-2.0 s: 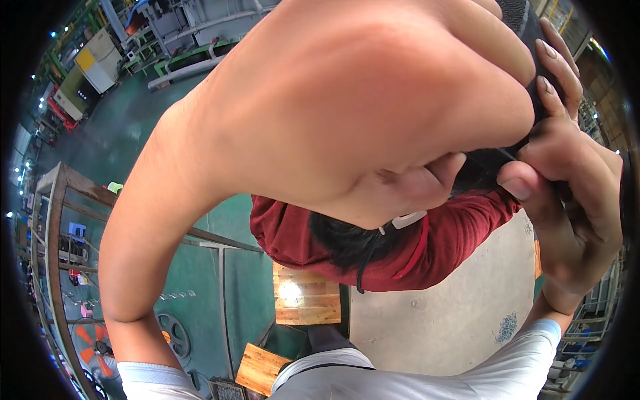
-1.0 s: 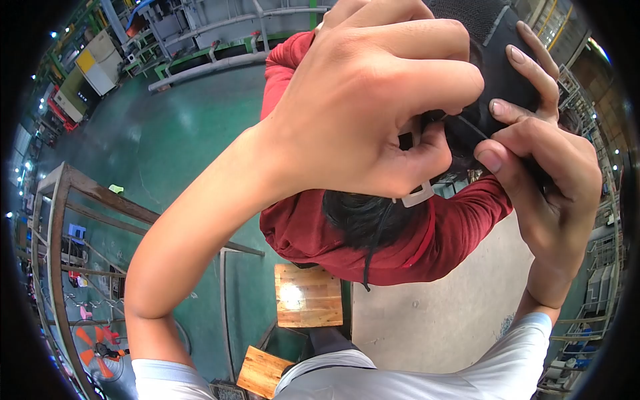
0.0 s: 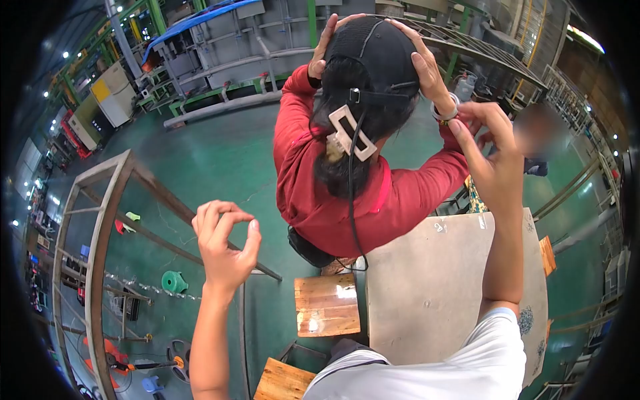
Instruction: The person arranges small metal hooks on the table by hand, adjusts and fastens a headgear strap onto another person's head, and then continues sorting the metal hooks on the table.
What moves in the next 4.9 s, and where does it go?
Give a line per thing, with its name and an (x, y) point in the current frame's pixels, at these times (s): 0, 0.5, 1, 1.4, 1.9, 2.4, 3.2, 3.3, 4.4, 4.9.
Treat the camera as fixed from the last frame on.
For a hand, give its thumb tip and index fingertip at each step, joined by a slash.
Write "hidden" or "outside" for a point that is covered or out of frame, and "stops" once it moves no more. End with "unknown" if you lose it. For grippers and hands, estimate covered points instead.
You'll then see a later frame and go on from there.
left hand: (252, 225)/(246, 222) (280, 381)/(277, 382) outside outside outside outside outside outside outside outside
right hand: (459, 125)/(464, 111) (318, 297)/(315, 290) (347, 364)/(346, 361) (344, 365)/(343, 364) (349, 343)/(349, 345) (324, 336)/(325, 337) (313, 366)/(317, 367) (309, 386)/(311, 385) outside outside

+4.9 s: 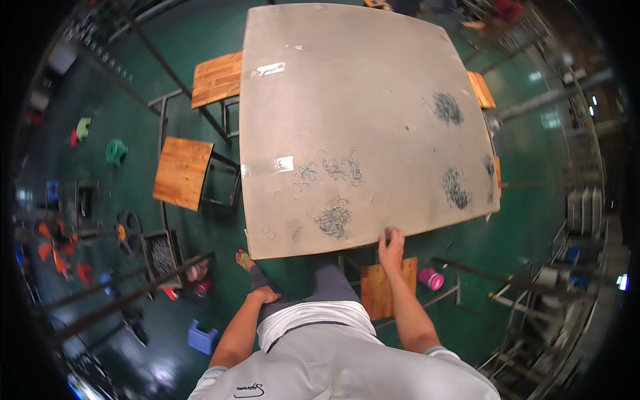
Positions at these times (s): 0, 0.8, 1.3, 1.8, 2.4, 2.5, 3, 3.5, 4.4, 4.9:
left hand: (282, 297)/(269, 293) (345, 285)/(338, 283) (349, 285)/(346, 281) (349, 276)/(346, 272) (346, 272)/(343, 270) stops
right hand: (383, 237)/(389, 229) (404, 204)/(414, 189) (403, 207)/(407, 191) (397, 199)/(398, 184) (368, 194)/(368, 179) unknown

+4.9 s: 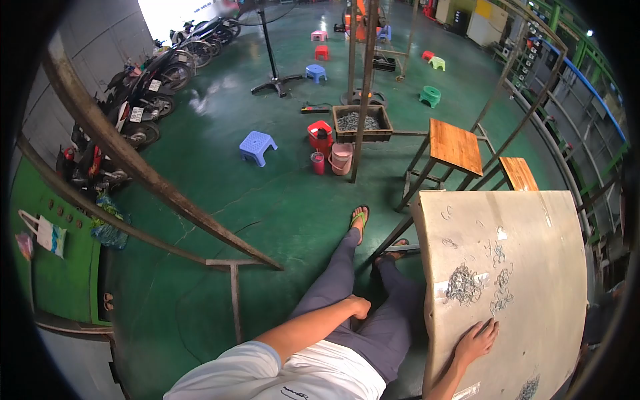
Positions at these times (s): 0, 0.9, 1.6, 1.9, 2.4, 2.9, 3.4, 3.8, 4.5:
left hand: (362, 315)/(361, 311) (331, 306)/(330, 294) (353, 310)/(351, 308) (353, 305)/(353, 275) (350, 299)/(341, 273) (350, 299)/(341, 272) unknown
right hand: (483, 325)/(495, 321) (477, 330)/(491, 328) (481, 323)/(492, 320) (482, 325)/(495, 323) (516, 294)/(522, 293) (511, 296)/(515, 294) (512, 298)/(515, 297) stops

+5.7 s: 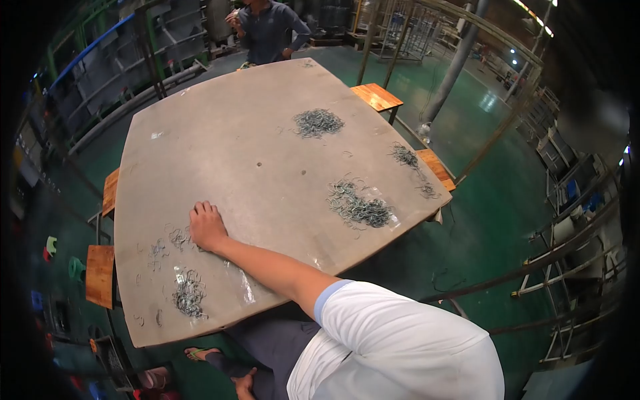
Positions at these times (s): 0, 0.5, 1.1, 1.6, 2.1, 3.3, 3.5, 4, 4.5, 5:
small bunch of metal hooks: (180, 238) (180, 238) (180, 238) (180, 236) (179, 241) (177, 252) (176, 245) (167, 260) stops
left hand: (255, 369)/(227, 379) (255, 369)/(228, 378) (257, 366)/(235, 377) stops
right hand: (194, 225)/(196, 216) (194, 225)/(197, 216) (194, 213)/(196, 207) (172, 227)/(176, 214) (179, 229)/(181, 225) (182, 240)/(184, 234) (178, 228)/(183, 228) (176, 242)/(181, 242) (188, 283)/(184, 276) (188, 269)/(186, 254)

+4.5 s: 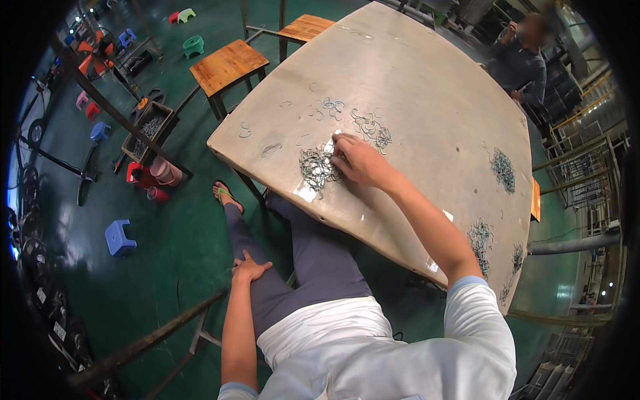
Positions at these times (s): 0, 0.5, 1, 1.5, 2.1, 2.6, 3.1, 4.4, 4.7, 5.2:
small bunch of metal hooks: (372, 129) (372, 129) (358, 127) (366, 126) (376, 128) (376, 128) (376, 128) (376, 128) (386, 129) (375, 133)
right hand: (337, 157)/(338, 149) (349, 148)/(358, 138) (350, 128)/(353, 117) (375, 133)/(365, 115) (339, 163)/(338, 150) (348, 154)/(359, 143) (361, 148)/(366, 143) (377, 156)/(386, 149) (387, 127)/(389, 124) (383, 127)/(393, 127)

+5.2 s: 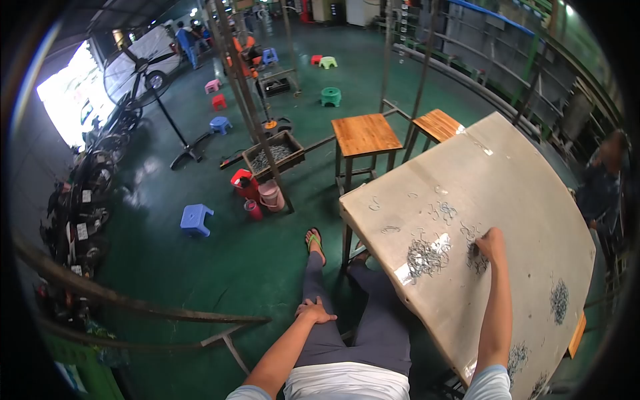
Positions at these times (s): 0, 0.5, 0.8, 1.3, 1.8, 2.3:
left hand: (336, 317)/(317, 297) (333, 316)/(313, 293) (328, 314)/(306, 286) (326, 312)/(304, 286) unknown
right hand: (479, 241)/(486, 243) (479, 240)/(490, 236) (484, 237)/(484, 237) (477, 235)/(480, 233) (479, 234)/(483, 235) (485, 259)/(488, 260)

